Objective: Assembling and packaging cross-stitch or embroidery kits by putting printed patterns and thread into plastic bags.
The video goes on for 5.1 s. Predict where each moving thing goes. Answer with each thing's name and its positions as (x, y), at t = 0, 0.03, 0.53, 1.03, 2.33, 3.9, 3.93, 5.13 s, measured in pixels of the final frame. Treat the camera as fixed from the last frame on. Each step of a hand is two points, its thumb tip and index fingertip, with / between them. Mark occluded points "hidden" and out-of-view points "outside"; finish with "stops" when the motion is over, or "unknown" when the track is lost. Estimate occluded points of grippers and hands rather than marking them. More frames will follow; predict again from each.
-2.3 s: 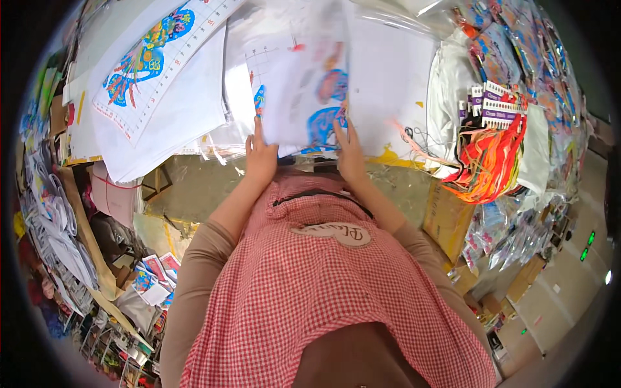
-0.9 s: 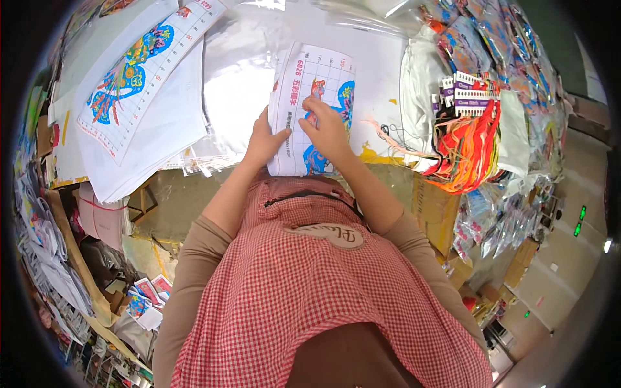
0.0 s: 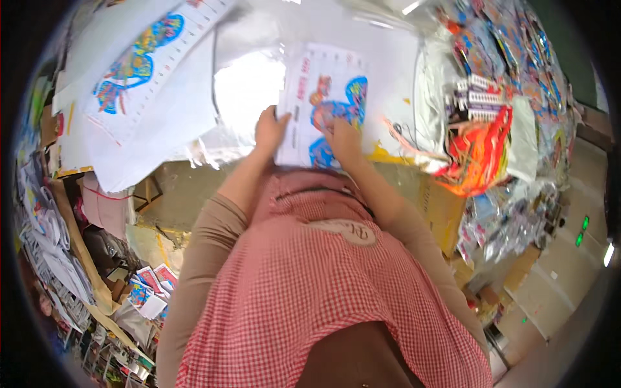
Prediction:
folded printed cross-stitch canvas: (323, 107) (322, 109) (323, 109) (326, 108) (327, 108) (334, 99) (334, 99) (181, 105)
folded printed cross-stitch canvas: (146, 66) (146, 66) (146, 66) (146, 66) (146, 66) (144, 54) (146, 53) (116, 91)
left hand: (289, 117)/(278, 111) (290, 117)/(279, 111) (291, 118)/(280, 112) (291, 116)/(282, 114) (292, 115)/(282, 115) (229, 14)/outside (227, 13)/outside (156, 78)/(169, 80)
right hand: (322, 126)/(326, 122) (322, 126)/(327, 123) (334, 130)/(338, 126) (349, 138)/(364, 126) (328, 119)/(328, 117) (340, 147)/(342, 145) (340, 148)/(341, 146) (187, 61)/(169, 61)

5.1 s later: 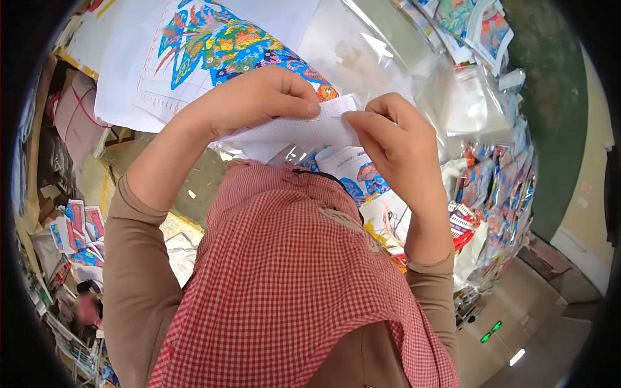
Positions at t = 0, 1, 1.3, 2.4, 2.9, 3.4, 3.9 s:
small sewing needle: hidden hidden hidden hidden (324, 127) (313, 136) (314, 140)
left hand: (316, 108)/(318, 116) (311, 122)/(304, 129) (314, 127)/(304, 132) (316, 141)/(313, 138) (311, 128)/(309, 123) (292, 151)/(301, 132) (296, 148)/(301, 133)
right hand: (362, 132)/(354, 119) (356, 140)/(347, 128) (353, 143)/(343, 132) (340, 146)/(333, 139) (345, 124)/(341, 110) (330, 130)/(330, 125) (332, 137)/(329, 130)

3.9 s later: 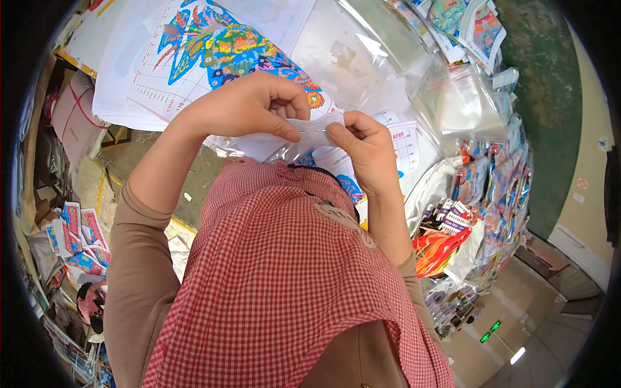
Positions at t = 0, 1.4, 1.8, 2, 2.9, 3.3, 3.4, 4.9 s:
folded printed cross-stitch canvas: (343, 170) (367, 169) (396, 183) (379, 176) (378, 218) (369, 222) (371, 220) (348, 187)
folded printed cross-stitch canvas: (233, 52) (255, 63) stops
clear plastic bag: hidden hidden hidden hidden (340, 152) (333, 150) (342, 152) (353, 162)
left hand: (295, 139)/(299, 124) (336, 171)/(329, 149) (362, 225)/(371, 207) (351, 175)/(354, 153) (339, 188)/(336, 169) (343, 163)/(350, 143) (344, 167)/(355, 148) (287, 182)/(284, 180)
right hand: (330, 129)/(327, 122) (366, 185)/(377, 184) (407, 211)/(394, 197) (380, 195)/(386, 197) (389, 231)/(395, 229) (391, 241)/(397, 239) (392, 239)/(399, 235) (341, 234)/(341, 235)

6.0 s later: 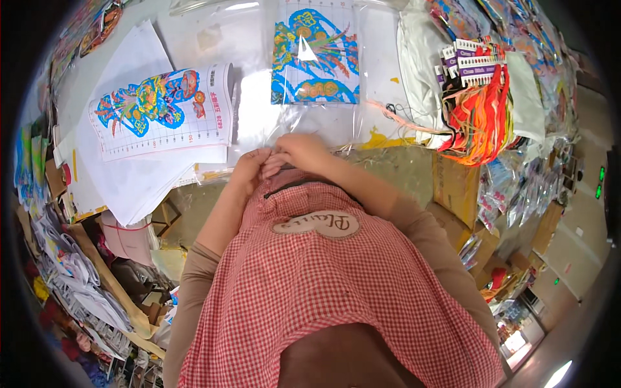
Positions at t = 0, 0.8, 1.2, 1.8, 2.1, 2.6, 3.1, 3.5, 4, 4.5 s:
folded printed cross-stitch canvas: (315, 53) (322, 62) (324, 69) (312, 105) (483, 198) (499, 282) hidden hidden hidden hidden
folded printed cross-stitch canvas: (161, 111) (161, 111) (161, 111) (161, 111) (161, 111) (176, 103) (158, 120) (142, 110) (163, 84) (177, 66)
clear plastic bag: (314, 78) (319, 84) (322, 74) (311, 101) (488, 193) (499, 282) hidden hidden hidden hidden
white paper sheet: (150, 168) (150, 168) (150, 168) (150, 168) (150, 168) (150, 168) (150, 168) (150, 168) (162, 136) (214, 85)
left hand: (268, 150)/(274, 152) (242, 141)/(241, 129) (270, 126)/(272, 126) (298, 129)/(304, 138) (324, 119)/(324, 127) (258, 89)/(239, 70) (215, 146)/(207, 139) (168, 100)/(171, 100) (188, 128)/(185, 135) (192, 103)/(192, 121)
right hand: (282, 153)/(282, 144) (412, 198)/(415, 190) (368, 123)/(369, 123) (354, 129)/(358, 115) (484, 237)/(488, 232) (483, 229)/(486, 229) (374, 176)/(379, 164) (349, 156)/(352, 143) (357, 167)/(364, 157) (357, 140)/(369, 113)

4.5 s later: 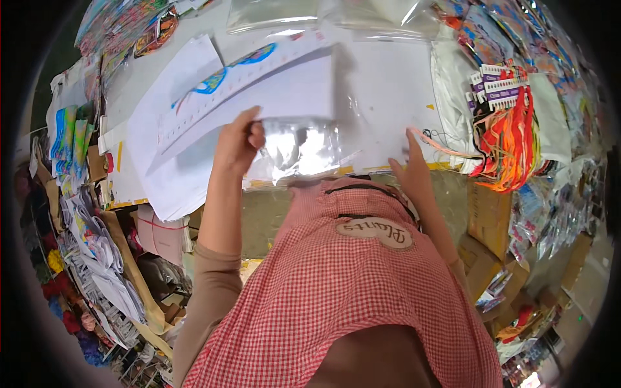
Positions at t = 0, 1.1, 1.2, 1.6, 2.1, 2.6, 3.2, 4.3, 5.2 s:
folded printed cross-stitch canvas: (238, 78) (326, 129) (326, 128) (325, 113) (338, 106) (341, 102) (341, 102) (341, 102) (310, 122)
white paper sheet: (272, 97) (336, 81) (336, 80) (322, 64) (327, 60) (332, 59) (332, 59) (332, 59) (309, 65)
card of colorful embroidery threads: hidden (508, 121) (508, 121) (508, 121) (508, 121) (507, 118) (534, 144) (413, 164) (345, 97)
left hand: (252, 110)/(250, 126) (319, 164)/(310, 137) (320, 164)/(310, 137) (337, 145)/(325, 123) (315, 150)/(312, 133) (320, 154)/(323, 135) (317, 156)/(318, 136) (481, 144)/(493, 120) (245, 129)/(244, 123)
right hand: (394, 158)/(406, 133) (412, 160)/(422, 160) (408, 161)/(417, 161) (410, 120)/(419, 100) (478, 89)/(474, 81) (519, 87)/(520, 83) (564, 147)/(565, 141) (510, 163)/(499, 139) (409, 97)/(415, 91)

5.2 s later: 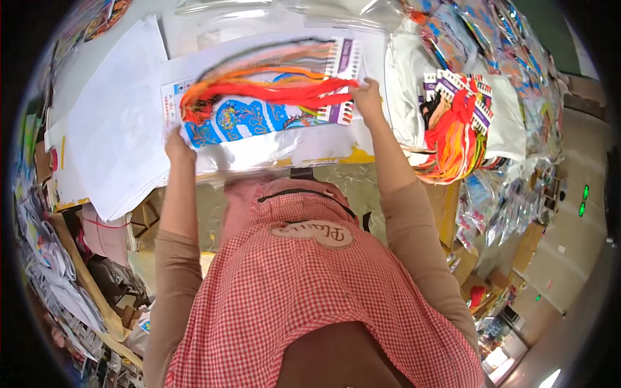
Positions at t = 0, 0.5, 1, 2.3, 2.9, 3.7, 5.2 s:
folded printed cross-stitch canvas: (247, 112) (250, 128) (251, 117) (357, 129) (328, 137) (284, 138) (291, 76)
clear plastic bag: (247, 155) (247, 155) (247, 155) (226, 104) (235, 101) (262, 82) (293, 95)
white paper sheet: (252, 50) (238, 66) hidden hidden hidden hidden hidden
card of colorful embroidery threads: (286, 85) (271, 101) hidden hidden hidden hidden hidden
left hand: (179, 122)/(178, 115) (213, 156)/(205, 148) (231, 165)/(218, 146) (250, 153)/(244, 126) (261, 117)/(257, 108) (237, 120)/(232, 116) (249, 161)/(247, 160)
right hand: (355, 87)/(362, 81) (308, 127)/(307, 124) (298, 151)/(274, 140) (385, 136)/(394, 123) (359, 151)/(364, 134) (310, 108)/(330, 106) (322, 145)/(330, 141)

